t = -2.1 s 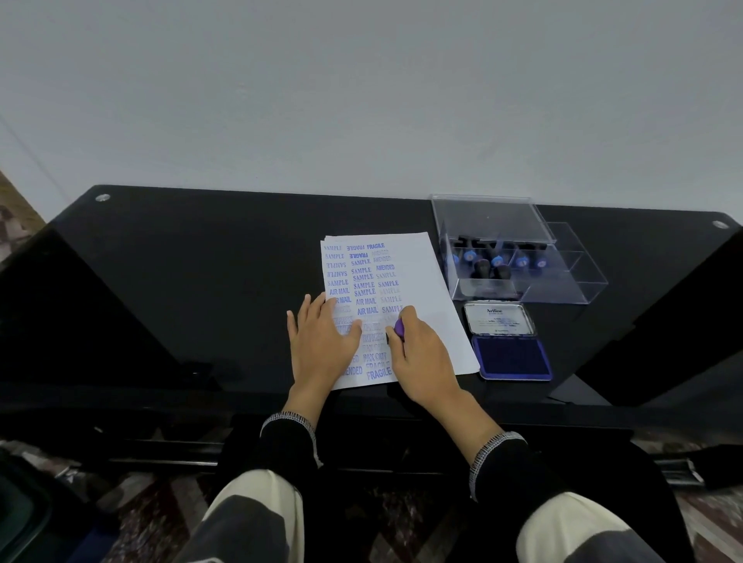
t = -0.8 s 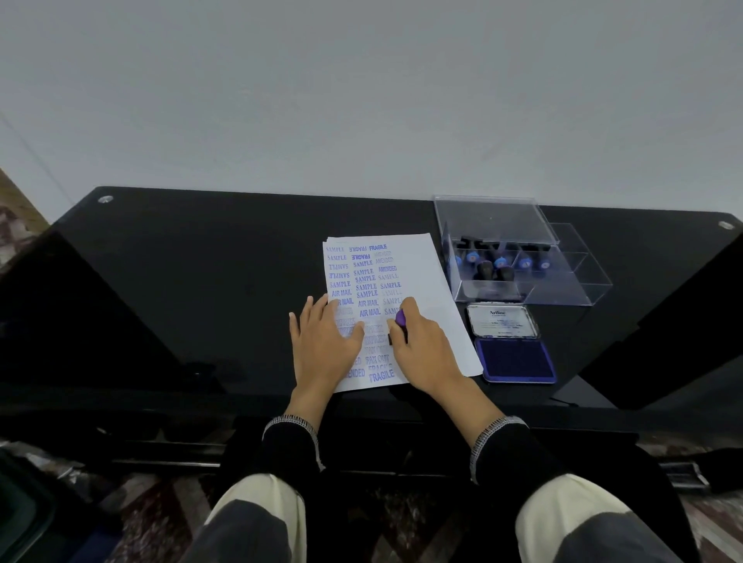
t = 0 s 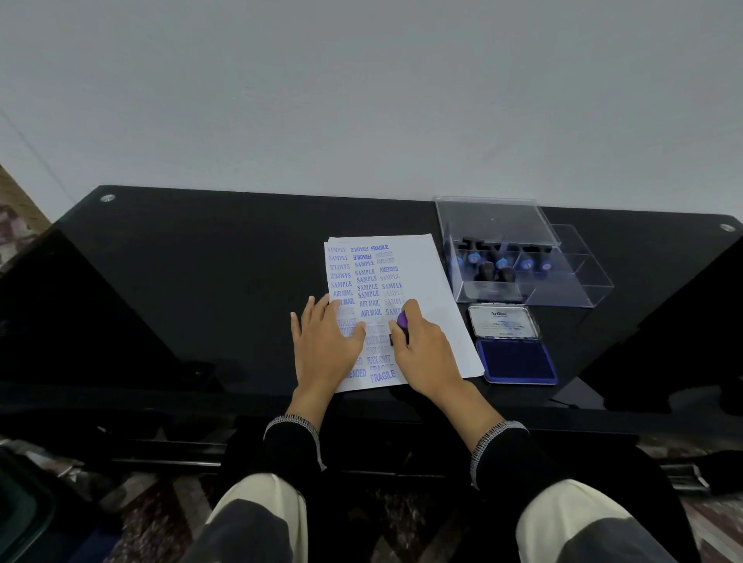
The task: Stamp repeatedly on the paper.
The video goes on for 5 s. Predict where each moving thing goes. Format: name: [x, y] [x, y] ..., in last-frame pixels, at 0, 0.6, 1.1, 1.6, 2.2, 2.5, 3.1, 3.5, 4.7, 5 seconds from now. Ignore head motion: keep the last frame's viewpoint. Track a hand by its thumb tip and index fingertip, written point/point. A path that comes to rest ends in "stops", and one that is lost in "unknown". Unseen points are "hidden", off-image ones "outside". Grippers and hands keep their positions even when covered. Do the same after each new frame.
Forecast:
purple-topped rubber stamp: [402, 325] [402, 323] [402, 323] [417, 321] [439, 317] [422, 317] [509, 292] [512, 256] hidden hidden
left hand: [359, 320]/[334, 297] [360, 319]/[333, 296] [359, 319]/[334, 296] [360, 317]/[335, 295] [359, 318]/[337, 295] [359, 317]/[330, 291] [393, 324]/[376, 291] [415, 315]/[392, 291] [415, 309]/[404, 293] [421, 315]/[416, 311]
right hand: [393, 322]/[404, 327] [391, 321]/[402, 322] [393, 321]/[404, 322] [410, 311]/[420, 321] [445, 304]/[445, 312] [419, 315]/[418, 312] [506, 286]/[509, 287] [501, 252]/[508, 249] [449, 228]/[459, 244] [456, 219]/[459, 238]

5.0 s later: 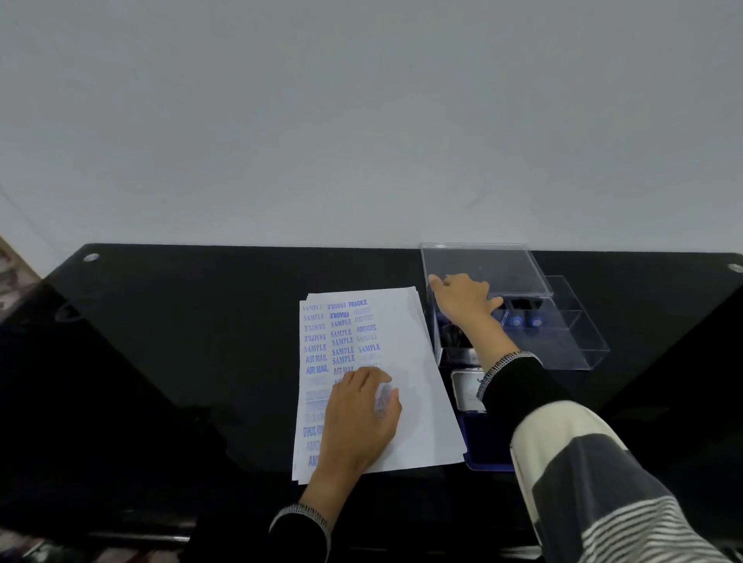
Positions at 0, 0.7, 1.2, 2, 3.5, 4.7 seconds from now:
blue-topped rubber stamp: hidden hidden [468, 288] [566, 426] [535, 428] [508, 419]
left hand: [394, 391]/[391, 383] [396, 402]/[398, 401] [396, 400]/[398, 400] [456, 440]/[451, 397] [478, 472]/[464, 404] [308, 373]/[303, 356]
right hand: [435, 277]/[441, 295] [451, 289]/[453, 284] [465, 279]/[467, 278] [563, 403]/[549, 409] [529, 408]/[522, 419] [503, 414]/[498, 409]

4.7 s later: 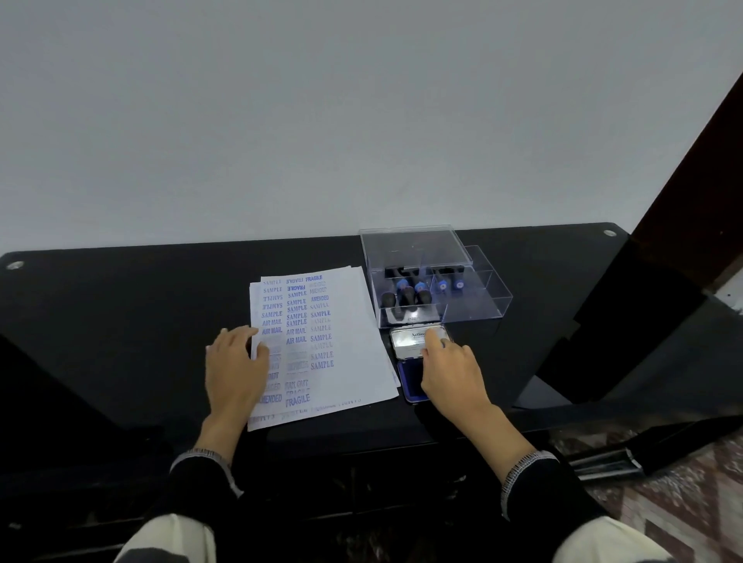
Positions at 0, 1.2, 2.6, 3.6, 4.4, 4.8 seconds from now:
blue-topped rubber stamp: [437, 358] [435, 356] [436, 357] [437, 357] [433, 357] [405, 338]
left hand: [261, 343]/[255, 330] [275, 357]/[265, 343] [275, 358]/[260, 339] [275, 357]/[261, 342] [275, 360]/[262, 344] [290, 365]/[294, 357]
right hand: [432, 354]/[428, 351] [430, 346]/[430, 348] [431, 347]/[433, 354] [434, 345]/[435, 351] [430, 348]/[432, 353] [404, 329]/[401, 337]

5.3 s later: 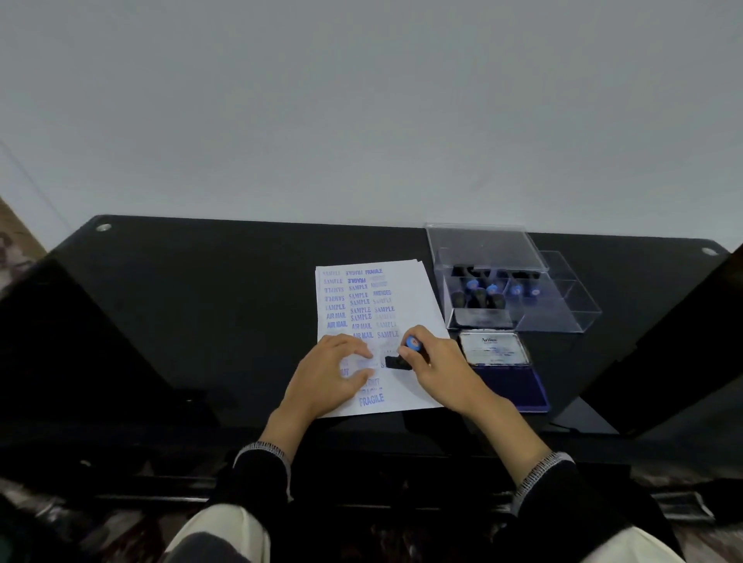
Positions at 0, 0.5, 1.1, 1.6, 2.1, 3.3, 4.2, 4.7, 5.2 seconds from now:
blue-topped rubber stamp: [407, 352] [399, 361] [395, 362] [395, 361] [394, 362] [394, 361] [394, 362] [400, 358] [447, 351]
left hand: [370, 369]/[371, 356] [373, 368]/[373, 358] [377, 369]/[373, 359] [329, 340]/[319, 324] [331, 341]/[325, 326] stops
right hand: [401, 346]/[405, 350] [390, 356]/[396, 357] [387, 359]/[394, 357] [387, 359]/[395, 359] [389, 360]/[395, 361] [391, 361]/[394, 360] [390, 363]/[394, 363] [397, 351]/[404, 358] [453, 342]/[449, 354]

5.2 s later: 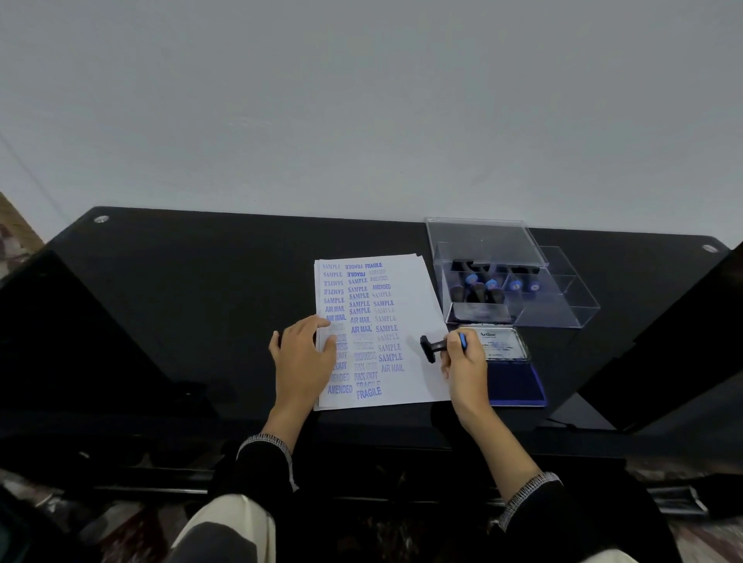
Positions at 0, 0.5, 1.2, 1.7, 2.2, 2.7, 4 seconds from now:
blue-topped rubber stamp: [445, 345] [434, 345] [561, 375] [546, 375] [524, 377] [524, 378] [523, 370]
left hand: [331, 334]/[327, 323] [328, 335]/[330, 320] [451, 374]/[456, 364] [477, 394]/[472, 363] stops
right hand: [451, 336]/[447, 348] [438, 336]/[435, 346] [556, 363]/[555, 379] [541, 362]/[542, 377] [515, 369]/[526, 375] [515, 372]/[523, 373] [516, 362]/[525, 368]

